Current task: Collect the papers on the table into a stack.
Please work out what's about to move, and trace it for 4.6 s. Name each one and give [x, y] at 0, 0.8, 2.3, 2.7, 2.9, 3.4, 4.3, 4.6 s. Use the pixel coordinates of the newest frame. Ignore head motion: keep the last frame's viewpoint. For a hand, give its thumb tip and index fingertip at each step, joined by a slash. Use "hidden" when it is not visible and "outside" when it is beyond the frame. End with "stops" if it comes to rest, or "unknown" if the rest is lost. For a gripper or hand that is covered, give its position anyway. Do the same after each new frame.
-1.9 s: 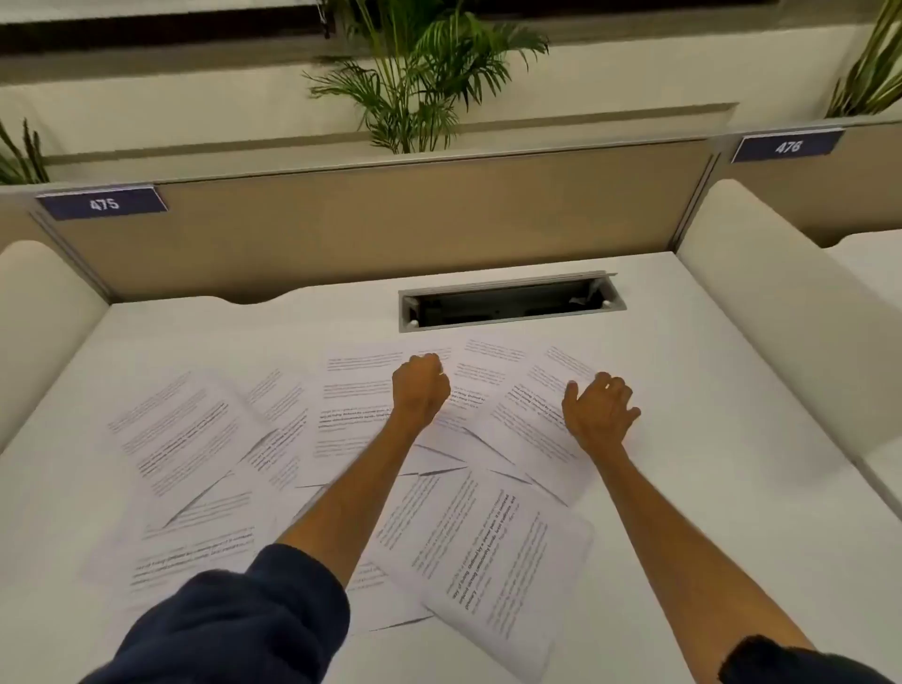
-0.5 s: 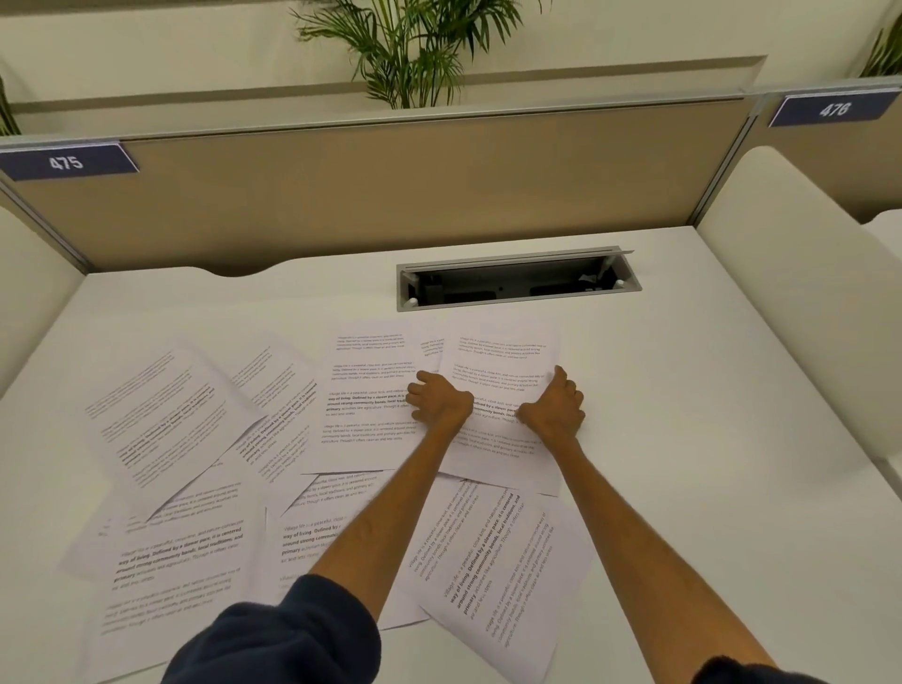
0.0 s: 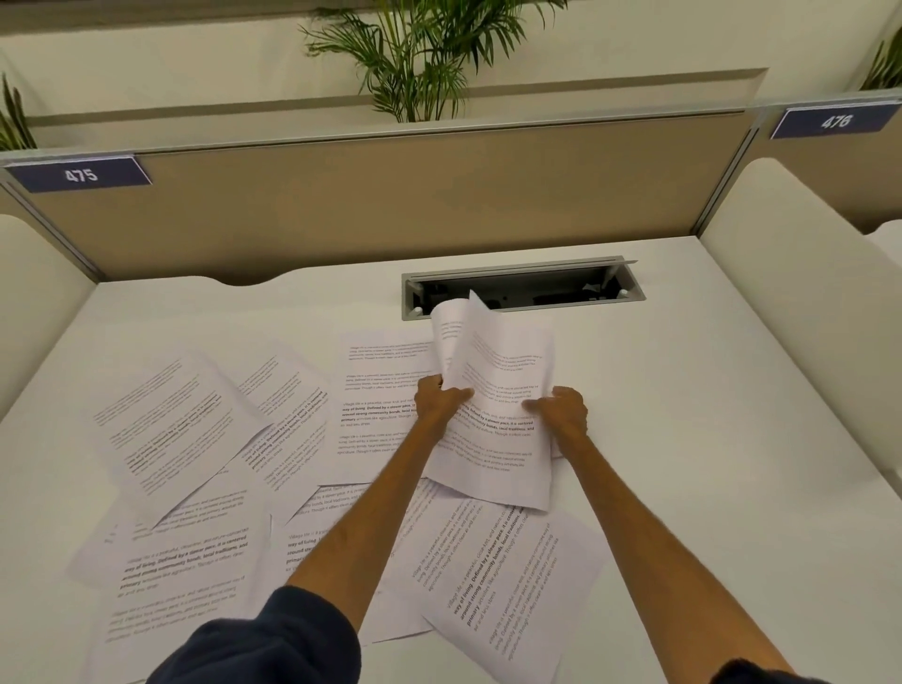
printed paper sheet: [493, 409] [472, 360] [330, 422] [314, 430] [312, 437] [298, 460] [279, 465] [240, 478]
printed paper sheet: [378, 406] [378, 406] [378, 406] [378, 406] [378, 406] [333, 422] [251, 322] [223, 428]
printed paper sheet: [493, 578] [493, 578] [460, 584] [447, 541] [419, 549] [399, 562] [275, 455] [277, 534]
left hand: [472, 393]/[455, 387] [439, 309]/[410, 286] [305, 423]/[295, 411] [291, 430]/[288, 413] [287, 434]/[283, 416] [269, 455]/[269, 434] [227, 407]/[264, 422] [223, 398]/[269, 401]
right hand: [521, 402]/[548, 393] [508, 329]/[514, 311] [459, 508]/[474, 427] [464, 449]/[490, 431] [453, 422]/[483, 428] [411, 447]/[438, 435] [388, 362]/[394, 328] [367, 435]/[381, 405]

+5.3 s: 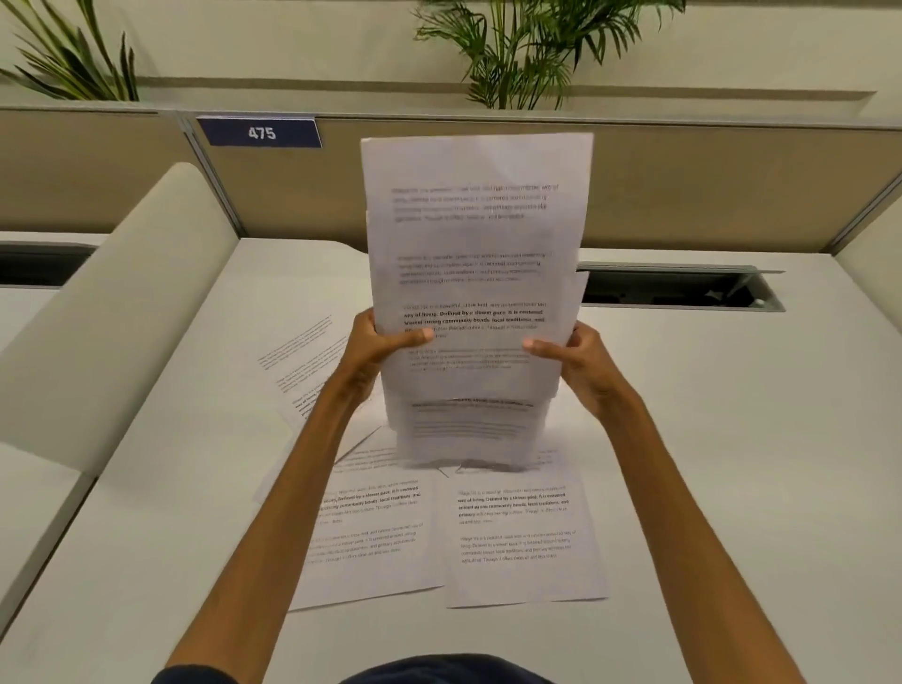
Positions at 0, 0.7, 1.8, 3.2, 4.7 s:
printed paper sheet: [472, 275] [473, 379] [389, 422] [420, 422] hidden
printed paper sheet: [519, 515] [519, 515] [532, 473] [523, 375] hidden
printed paper sheet: [415, 342] [415, 342] [415, 342] [488, 239] [434, 363]
left hand: [430, 335]/[424, 308] [453, 389]/[442, 365] [368, 418]/[356, 394] [340, 370]/[376, 382] [393, 295]/[366, 272]
right hand: [525, 345]/[526, 318] [492, 399]/[500, 378] [539, 411]/[579, 396] [569, 284]/[578, 256] [465, 340]/[469, 314]

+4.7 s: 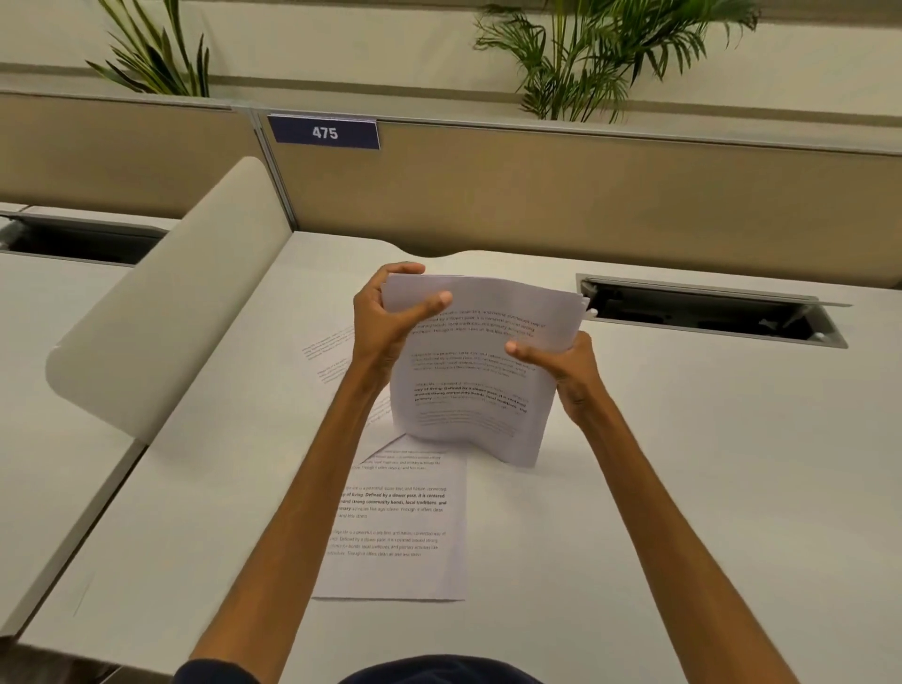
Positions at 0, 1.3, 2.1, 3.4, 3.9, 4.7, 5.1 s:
printed paper sheet: [479, 367] [330, 390] [357, 410] [406, 421] [415, 428] [425, 430] [421, 439]
printed paper sheet: [335, 364] [416, 376] [448, 358] [501, 384] [504, 386] [512, 384] [552, 290]
printed paper sheet: [395, 515] [395, 515] [497, 472] [521, 484] [520, 485] [534, 483] [572, 416]
left hand: [445, 296]/[420, 272] [304, 393]/[297, 373] [333, 407]/[329, 388] [385, 411]/[381, 397] [393, 418]/[389, 403] [404, 422]/[400, 408] [396, 427]/[390, 417]
right hand: [511, 347]/[516, 322] [442, 385]/[478, 369] [509, 374]/[519, 342] [529, 414]/[573, 403] [532, 418]/[559, 409] [538, 401]/[560, 399] [595, 329]/[615, 329]

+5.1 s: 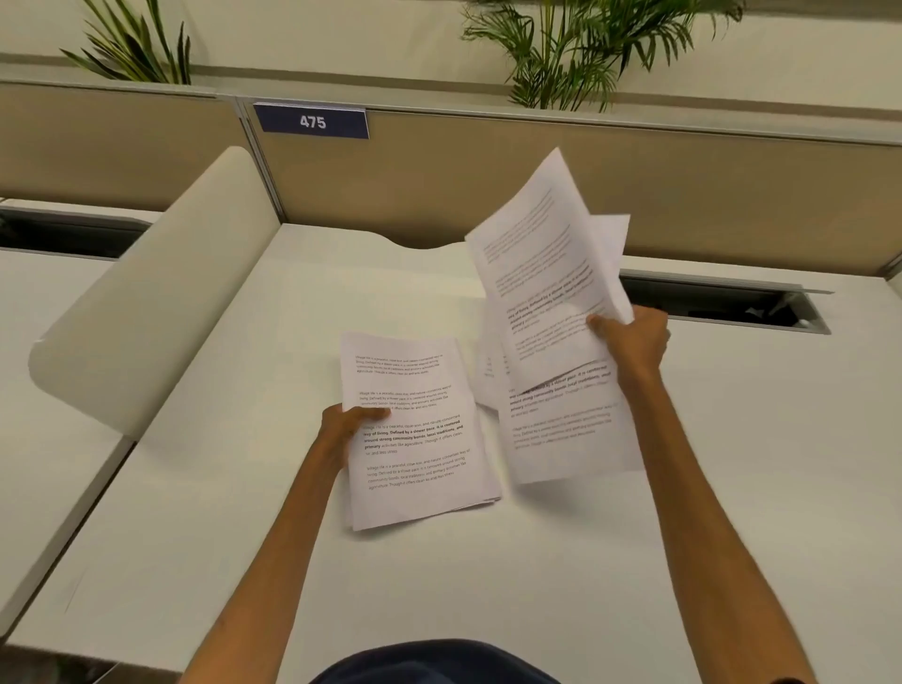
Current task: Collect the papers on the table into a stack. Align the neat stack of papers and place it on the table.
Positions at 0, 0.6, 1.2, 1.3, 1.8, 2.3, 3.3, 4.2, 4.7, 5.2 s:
printed paper sheet: [416, 430] [389, 450] hidden hidden hidden hidden hidden hidden hidden hidden
printed paper sheet: [547, 275] [461, 374] [441, 322] [457, 288] [471, 317] [477, 351] [454, 318] [462, 376] stops
printed paper sheet: [567, 402] [483, 472] [469, 458] [465, 439] hidden hidden hidden hidden hidden hidden
printed paper sheet: [489, 367] [399, 428] hidden hidden hidden hidden hidden hidden hidden hidden
left hand: [390, 418]/[384, 409] [380, 365]/[402, 391] [421, 389]/[411, 367] [416, 372]/[410, 343] [435, 296]/[414, 273] [452, 347]/[435, 325] [413, 346]/[399, 325] [402, 352]/[388, 335] [411, 372]/[400, 350] [412, 353]/[408, 338]
right hand: [588, 317]/[607, 316] [501, 391]/[521, 387] [496, 361]/[495, 360] [502, 352]/[500, 338] [521, 349]/[528, 309] [505, 362]/[514, 339] [511, 357]/[518, 341] [521, 364]/[535, 350] [519, 388]/[534, 363] [544, 346]/[597, 300]

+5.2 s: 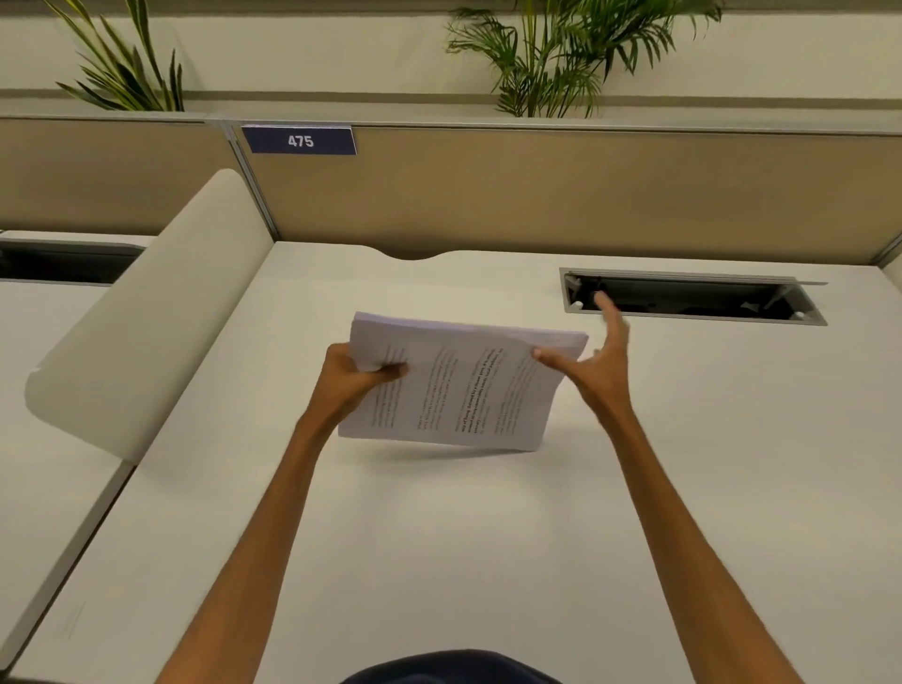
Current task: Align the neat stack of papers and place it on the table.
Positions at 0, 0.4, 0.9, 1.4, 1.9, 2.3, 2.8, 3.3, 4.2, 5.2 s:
printed paper sheet: [454, 384] [466, 361] [474, 365] [485, 370] [486, 373] [487, 369] [489, 366] [491, 365] [484, 347] [461, 321]
left hand: [404, 365]/[400, 350] [437, 325]/[438, 312] [438, 351]/[430, 333] [442, 294]/[430, 306] [415, 285]/[410, 298] [420, 303]/[416, 317] [412, 338]/[422, 345] [413, 380]/[421, 380] [408, 332]/[412, 325] [393, 325]/[398, 339]
right hand: [536, 351]/[587, 303] [494, 359]/[488, 338] [505, 363]/[509, 341] [558, 302]/[553, 336] [585, 284]/[567, 316] [594, 312]/[566, 318] [570, 352]/[557, 356] [564, 393]/[551, 396] [560, 352]/[546, 348] [527, 324]/[519, 338]

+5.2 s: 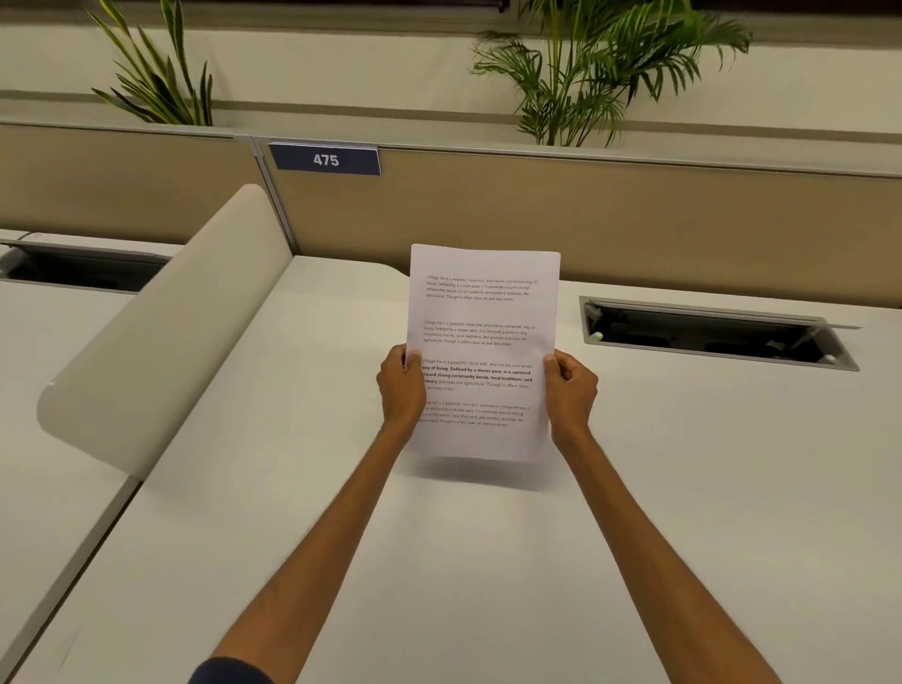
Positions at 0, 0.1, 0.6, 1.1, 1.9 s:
printed paper sheet: [481, 353] [477, 353] [427, 338] [384, 326] [383, 330]
left hand: [411, 353]/[416, 369] [407, 352]/[409, 367] [372, 327]/[374, 335] [335, 318]/[338, 328] [343, 317]/[327, 313]
right hand: [549, 359]/[539, 373] [543, 357]/[535, 370] [488, 335]/[478, 337] [436, 323]/[436, 323] [427, 320]/[430, 321]

